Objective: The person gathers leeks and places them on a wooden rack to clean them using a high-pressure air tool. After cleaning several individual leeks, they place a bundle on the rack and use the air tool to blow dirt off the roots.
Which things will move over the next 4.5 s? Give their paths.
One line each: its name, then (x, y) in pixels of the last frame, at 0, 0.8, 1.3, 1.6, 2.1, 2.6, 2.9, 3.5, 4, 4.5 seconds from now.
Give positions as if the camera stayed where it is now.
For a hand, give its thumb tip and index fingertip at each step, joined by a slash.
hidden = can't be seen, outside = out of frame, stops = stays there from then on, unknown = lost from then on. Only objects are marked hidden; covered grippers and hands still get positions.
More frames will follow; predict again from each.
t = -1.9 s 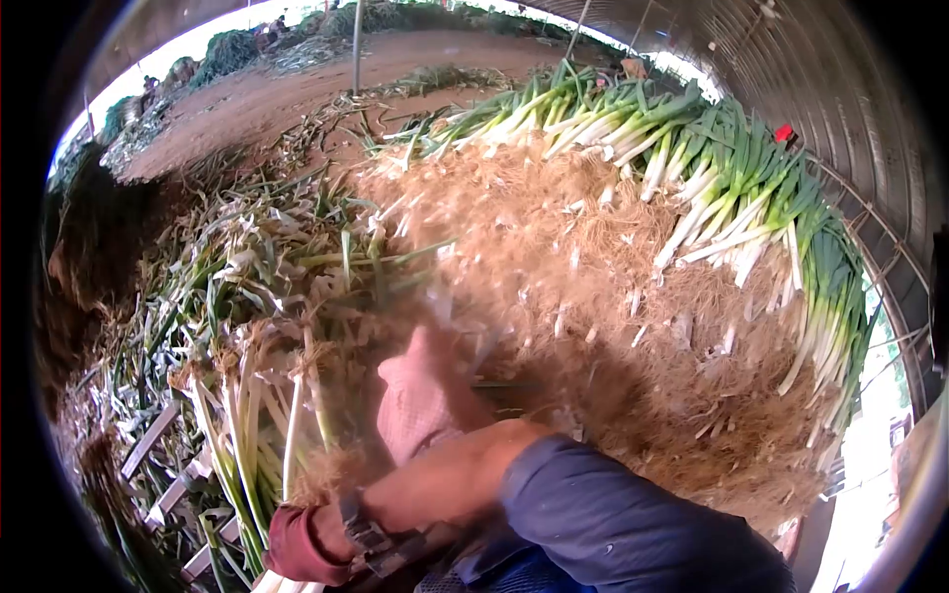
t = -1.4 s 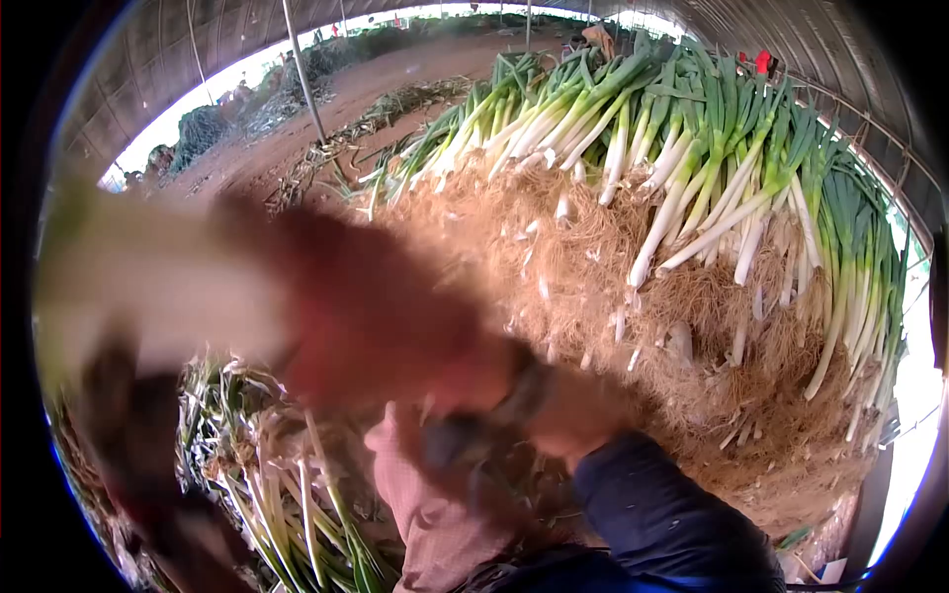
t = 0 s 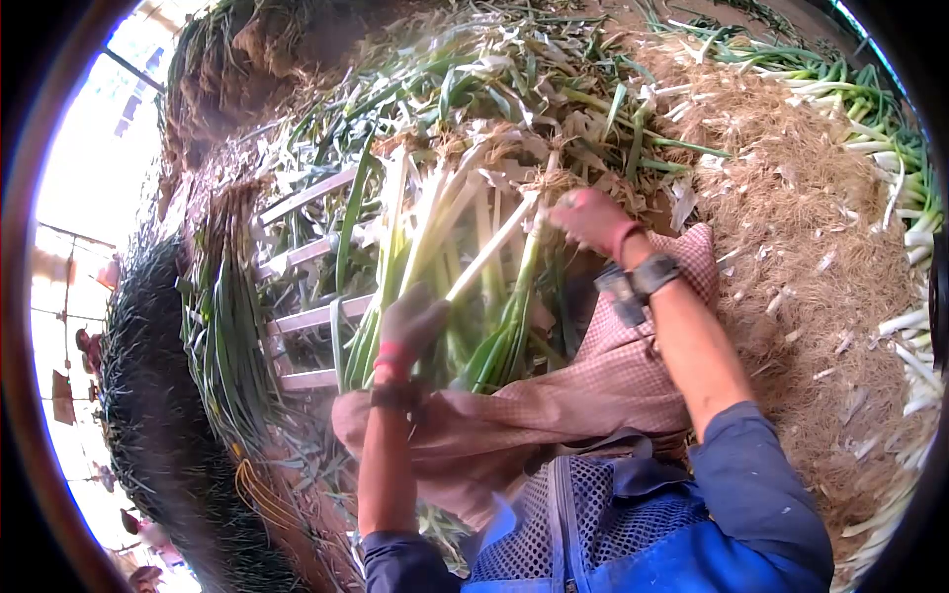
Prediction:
bunch of leeks: (415, 259) (393, 243) (402, 234) (320, 241) (344, 224) (406, 224) (313, 243) (98, 295) hidden (141, 420)
bunch of leeks: (522, 282) (487, 255) (482, 256) (483, 246) (463, 225) (455, 243) (444, 213) (231, 248) (227, 2) (262, 428)
left hand: (445, 300)/(425, 284) (398, 259)/(386, 257) (410, 264)/(383, 235) (335, 260)/(323, 252) (357, 241)/(355, 234) (408, 254)/(408, 240) (320, 270)/(321, 256) (112, 283)/(101, 267) unknown
right hand: (547, 209)/(558, 219) (484, 242)/(505, 229) (470, 240)/(487, 235) (473, 222)/(474, 231) (469, 205)/(458, 209) (445, 225)/(439, 227) (440, 179)/(449, 177) (235, 26)/(242, 12) unknown

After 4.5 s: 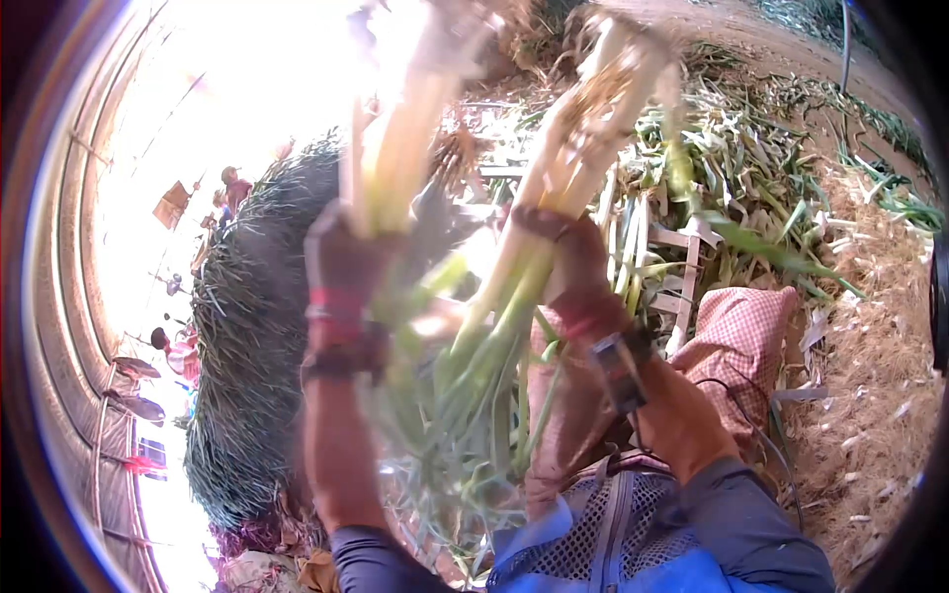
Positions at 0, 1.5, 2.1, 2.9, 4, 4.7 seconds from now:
bunch of leeks: (383, 200) (544, 294) (536, 290) (534, 286) (518, 302) (515, 289)
left hand: (397, 222)/(377, 200) (570, 345)/(528, 288) (549, 343)/(508, 292) (555, 341)/(506, 292) (531, 344)/(497, 305) (527, 339)/(498, 293)
right hand: (523, 210)/(519, 194) (585, 210)/(589, 218) (583, 157)/(591, 143) (560, 234)/(583, 218) (636, 249)/(641, 233) (671, 208)/(664, 212)

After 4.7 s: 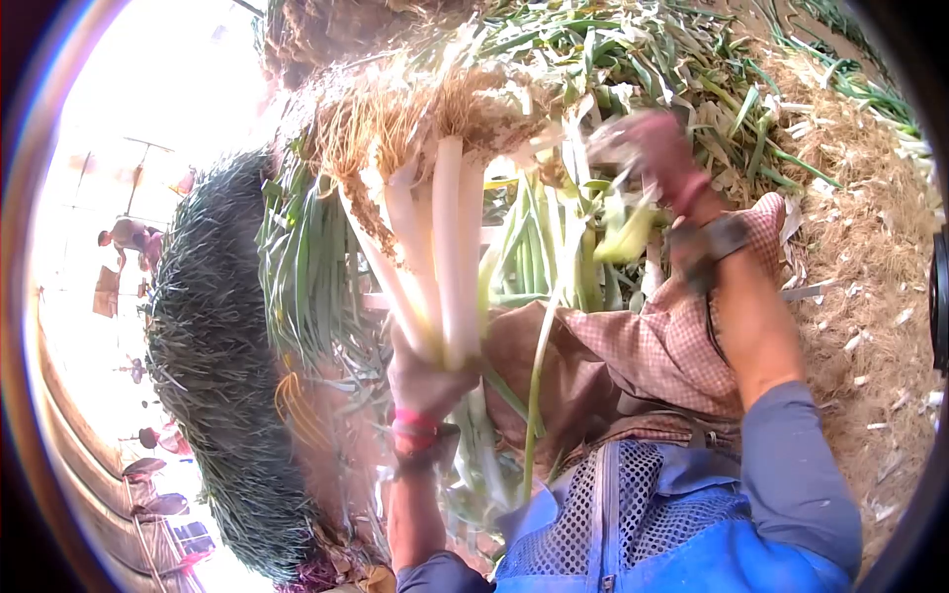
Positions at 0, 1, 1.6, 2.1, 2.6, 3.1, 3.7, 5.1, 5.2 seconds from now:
bunch of leeks: (439, 296) (444, 322) (432, 326) (417, 329) (425, 343) (425, 331) (430, 321) (465, 304) (462, 295)
left hand: (475, 354)/(419, 307) (454, 378)/(402, 320) (462, 376)/(401, 328) (448, 372)/(406, 324) (457, 396)/(410, 325) (454, 378)/(412, 329) (465, 362)/(418, 323) (505, 343)/(434, 318) (504, 343)/(432, 318)
right hand: (618, 129)/(609, 136) (577, 104)/(568, 65) outside (468, 334)/(467, 315) (485, 160)/(505, 158) outside/(720, 15) (598, 265)/(580, 243) (451, 234)/(481, 222) (464, 179)/(487, 168)

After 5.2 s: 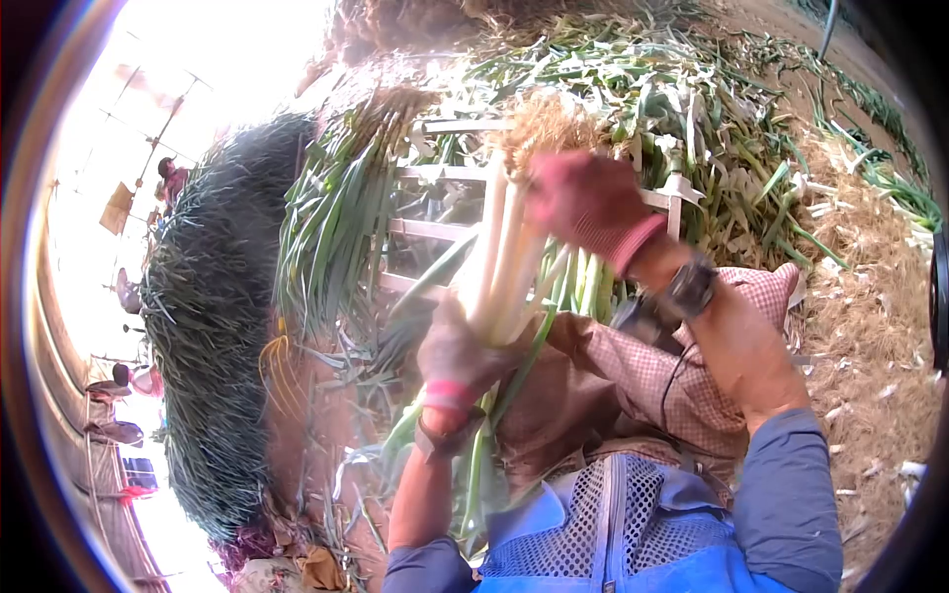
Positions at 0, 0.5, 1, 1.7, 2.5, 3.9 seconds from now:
bunch of leeks: (498, 282) (504, 281) (527, 290) (537, 316) (543, 319) (557, 320)
left hand: (528, 332)/(464, 297) (527, 339)/(468, 285) (549, 333)/(480, 282) (537, 329)/(507, 296) (568, 351)/(525, 299) (529, 338)/(527, 303)
right hand: (535, 176)/(555, 172) (563, 171)/(581, 148) (630, 99)/(631, 77) (768, 25)/(779, 24) (690, 119)/(704, 127) (706, 143)/(711, 126)

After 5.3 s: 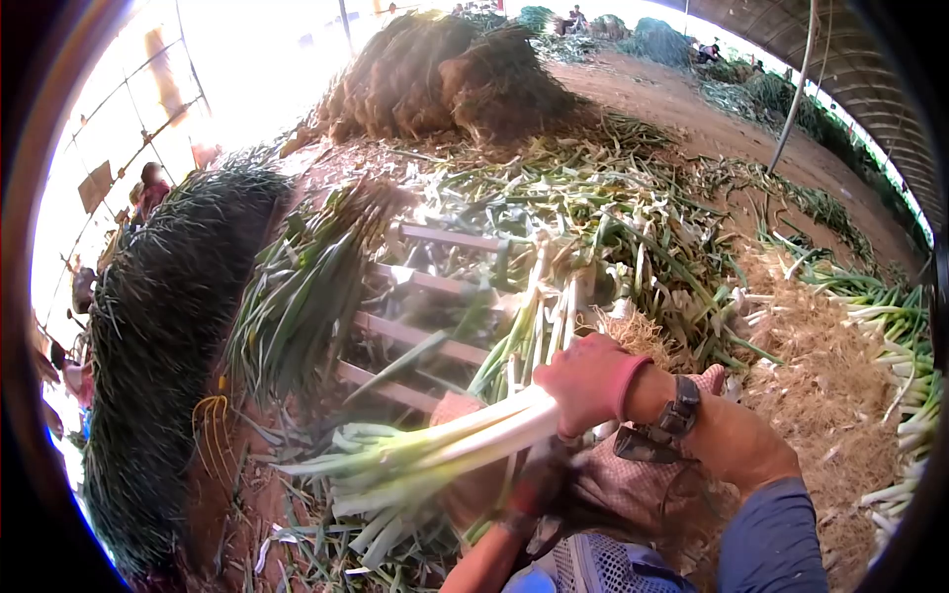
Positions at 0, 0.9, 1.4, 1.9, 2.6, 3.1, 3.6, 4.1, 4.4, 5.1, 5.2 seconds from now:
bunch of leeks: (489, 433) (453, 421) (410, 389) (454, 403) (459, 412) (448, 429) (449, 431) (458, 432) (465, 428) (480, 422) (475, 422)
left hand: (574, 451)/(570, 424) (466, 437)/(512, 395) (482, 388)/(504, 357) (513, 394)/(531, 376) (512, 414)/(535, 397) (511, 454)/(539, 445) (393, 452)/(385, 445) (351, 499)/(358, 502) (513, 468)/(539, 474) (556, 491)/(537, 441) (554, 472)/(542, 413)
right hand: (574, 419)/(562, 386) (537, 440)/(534, 390) (550, 423)/(553, 371) (581, 466)/(554, 368) (555, 450)/(558, 387) (550, 459)/(545, 408) (548, 459)/(545, 410) (549, 456)/(548, 409) (547, 462)/(551, 412) (559, 478)/(560, 428) (557, 481)/(560, 432)

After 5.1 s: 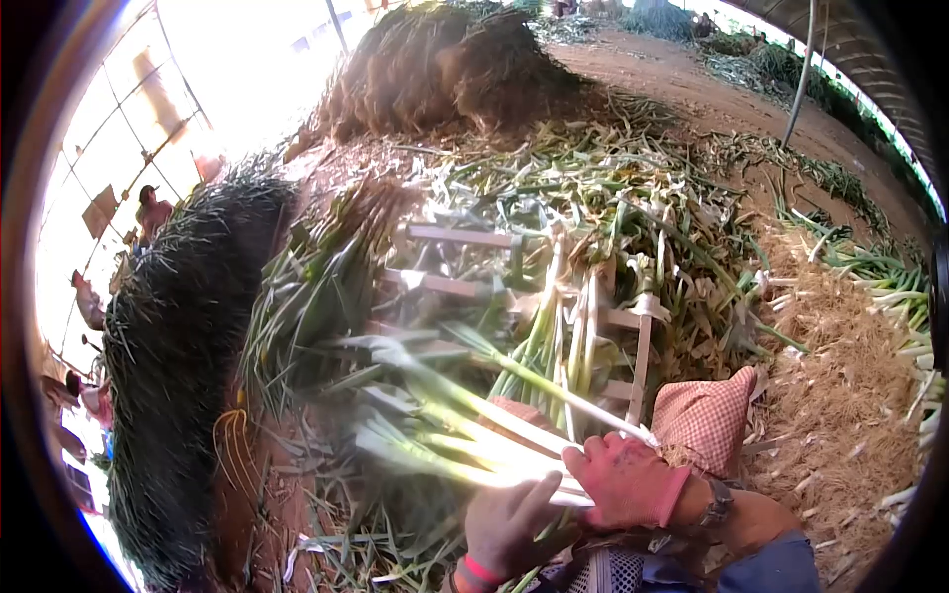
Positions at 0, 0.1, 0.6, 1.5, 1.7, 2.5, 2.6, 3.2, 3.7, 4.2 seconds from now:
bunch of leeks: (497, 452) (492, 451) (489, 452) (481, 450) (479, 451) (488, 453) (486, 454) (493, 451) (503, 444) (776, 420)
left hand: (579, 521)/(558, 473) (577, 499)/(563, 441) (576, 482)/(572, 433) (583, 483)/(567, 437) (575, 493)/(559, 450) (533, 468)/(573, 447) (532, 469)/(575, 448) (570, 485)/(606, 452) (535, 456)/(529, 426) (766, 362)/(764, 305)
right hand: (582, 506)/(583, 454) (580, 510)/(583, 458) (603, 425)/(615, 403) (574, 505)/(577, 421) (578, 505)/(580, 430) (585, 501)/(577, 431) (584, 504)/(572, 434) (621, 504)/(606, 442) (594, 500)/(579, 476) (794, 463)/(823, 410)

